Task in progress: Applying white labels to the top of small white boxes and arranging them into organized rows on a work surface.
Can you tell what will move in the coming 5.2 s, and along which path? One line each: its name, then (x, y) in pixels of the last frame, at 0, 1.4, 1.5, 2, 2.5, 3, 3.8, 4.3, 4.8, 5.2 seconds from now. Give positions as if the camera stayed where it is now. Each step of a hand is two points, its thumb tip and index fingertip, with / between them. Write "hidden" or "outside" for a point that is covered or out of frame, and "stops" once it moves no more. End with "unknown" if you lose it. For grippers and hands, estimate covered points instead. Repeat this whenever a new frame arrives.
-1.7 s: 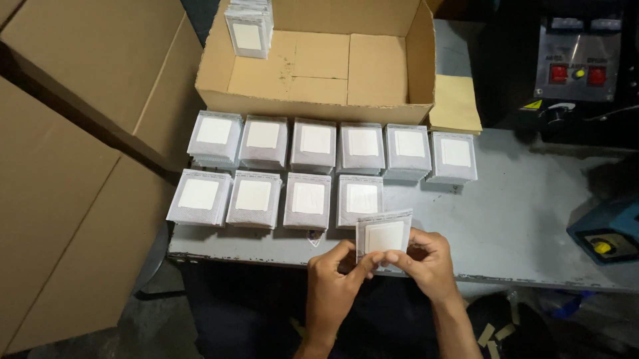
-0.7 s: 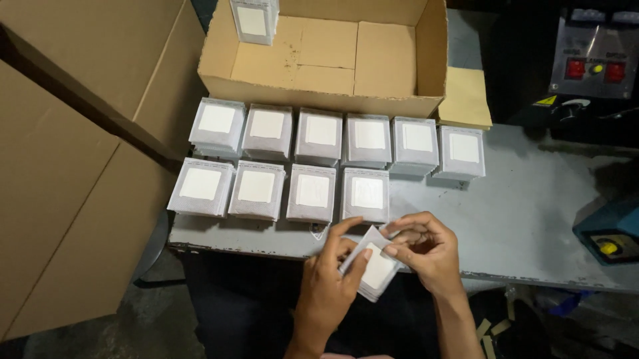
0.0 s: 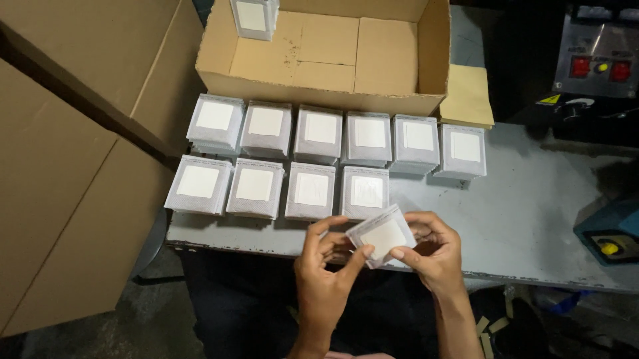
white sachet with square label: (382, 236) (382, 246) (382, 244) (394, 232) (398, 234) (397, 230) (427, 200) (415, 201) stops
left hand: (370, 248)/(347, 220) (362, 245)/(362, 245) (372, 252)/(360, 232) (375, 254)/(368, 241) (383, 257)/(366, 233) (374, 251)/(362, 235) (375, 242)/(378, 237) (376, 227)/(375, 212) (378, 224)/(375, 205) (374, 224)/(372, 204)
right hand: (392, 250)/(401, 221) (393, 246)/(393, 239) (391, 244)/(395, 243) (391, 252)/(396, 225) (384, 255)/(395, 225) (391, 247)/(404, 211) (431, 210)/(446, 191) (415, 208)/(439, 195) (405, 214)/(424, 195) (401, 214)/(426, 198)

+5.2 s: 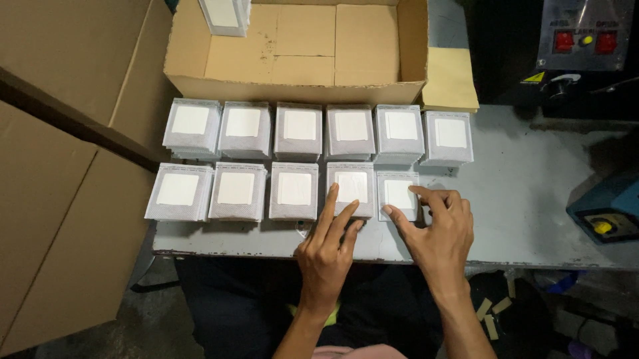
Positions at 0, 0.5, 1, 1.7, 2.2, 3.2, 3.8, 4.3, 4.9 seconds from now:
white sachet with square label: (224, 13) (224, 13) (224, 13) (224, 13) (219, 15) (299, 193) (339, 243) (339, 226) (353, 234)
left hand: (359, 221)/(355, 202) (334, 235)/(333, 225) (216, 140)/(220, 134) outside (193, 1)/outside (278, 159)/(280, 156) (315, 226)/(321, 227) (324, 245)/(322, 237) (333, 249)/(331, 253)
right hand: (387, 208)/(412, 190) (420, 200)/(426, 193) (415, 140)/(419, 139) (257, 2)/outside (236, 9)/outside (300, 173)/(309, 171) (344, 236)/(347, 237) (350, 245)/(357, 226) (355, 240)/(356, 226)

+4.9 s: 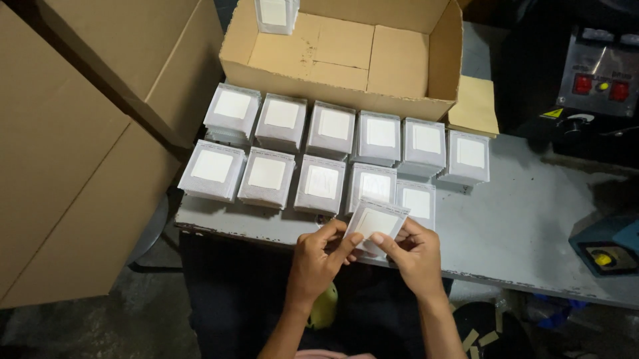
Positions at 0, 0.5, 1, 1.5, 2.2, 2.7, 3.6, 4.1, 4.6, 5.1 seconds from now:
white sachet with square label: (376, 228) (363, 243) (369, 236) (375, 244) (371, 253) (371, 256) (363, 245) (364, 241) (362, 238) (364, 248)
left hand: (360, 237)/(354, 243) (349, 229)/(348, 243) (358, 240)/(355, 241) (362, 244)/(354, 244) (359, 240)/(354, 247) (360, 240)/(359, 245) (355, 235)/(346, 247) (354, 239)/(343, 250) (353, 237)/(345, 247) (363, 246)/(348, 254)
right hand: (376, 235)/(377, 223) (366, 248)/(361, 243) (375, 241)/(385, 240) (378, 239)/(380, 237) (377, 233)/(377, 235) (374, 235)/(374, 231) (364, 240)/(369, 236) (364, 239)/(369, 232) (368, 235)/(371, 235) (376, 233)/(377, 239)

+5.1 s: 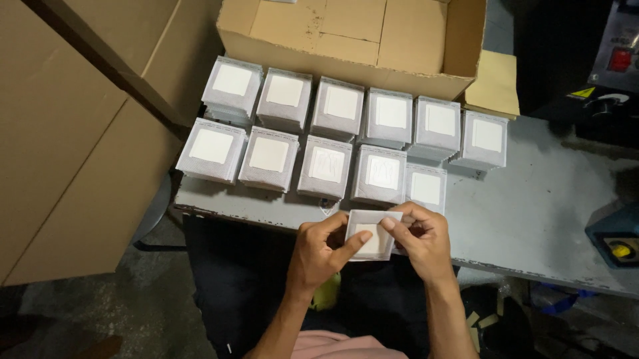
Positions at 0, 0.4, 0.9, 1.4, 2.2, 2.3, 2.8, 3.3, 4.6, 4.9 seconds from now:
white sachet with square label: (371, 236) (376, 236) (364, 241) (376, 251) (362, 226) (365, 233) (361, 234) (368, 226) (430, 189) (427, 190)
left hand: (370, 234)/(354, 241) (370, 239)/(354, 241) (363, 219)/(356, 242) (373, 240)/(382, 239) (357, 228)/(352, 216) (366, 231)/(361, 223) (364, 227)/(349, 208) (369, 243)/(343, 200) (376, 208)/(370, 191) (375, 206)/(369, 186)
right hand: (384, 220)/(384, 226) (387, 221)/(388, 223) (415, 235)/(394, 202) (394, 247)/(396, 238) (389, 228)/(391, 221) (388, 223)/(389, 225) (380, 234)/(387, 210) (390, 226)/(400, 205) (440, 194)/(459, 177) (435, 194)/(451, 183)

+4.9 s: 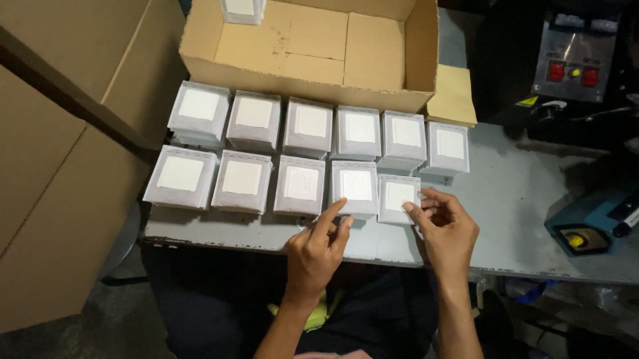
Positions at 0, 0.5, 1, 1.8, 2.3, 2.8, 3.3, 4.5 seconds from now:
white sachet with square label: (240, 7) (240, 7) (240, 7) (240, 7) (240, 7) (240, 7) outside (312, 160)
left hand: (350, 220)/(342, 202) (348, 221)/(336, 193) (347, 220)/(336, 193) (349, 235)/(330, 206) (283, 115)/(284, 93) outside outside (290, 130)/(290, 139)
right hand: (407, 204)/(420, 192) (423, 201)/(429, 195) (365, 221)/(376, 201) (418, 213)/(416, 206) (412, 130)/(417, 127) (291, 16)/(286, 5) (265, 6)/outside (324, 135)/(326, 135)

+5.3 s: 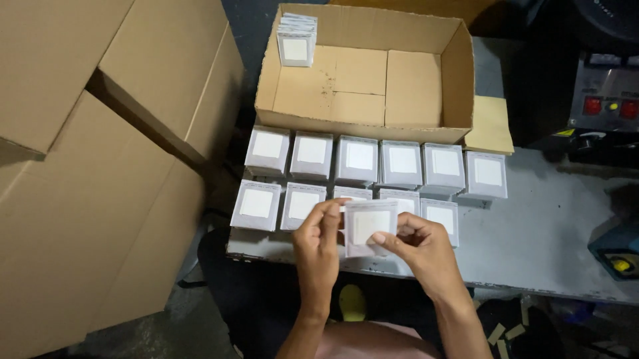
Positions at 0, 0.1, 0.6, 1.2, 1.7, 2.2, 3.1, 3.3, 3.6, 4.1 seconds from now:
white sachet with square label: (370, 228) (377, 222) (372, 216) (376, 224) (380, 240) (380, 244) (374, 228) (373, 231) (379, 236) (367, 231)
left hand: (336, 210)/(347, 202) (337, 215)/(345, 195) (367, 235)/(355, 225) (357, 223)/(362, 235) (370, 228)/(367, 213) (366, 224)/(369, 235) (361, 231)/(360, 226) (354, 226)/(361, 226) (375, 248)/(369, 235) (371, 241)/(341, 202)
right hand: (374, 235)/(377, 237) (379, 230)/(385, 235) (382, 232)/(380, 220) (387, 235)/(386, 219) (417, 224)/(401, 230) (404, 220)/(395, 205) (389, 241)/(392, 214) (380, 252)/(384, 219) (392, 232)/(393, 217) (382, 243)/(393, 208)

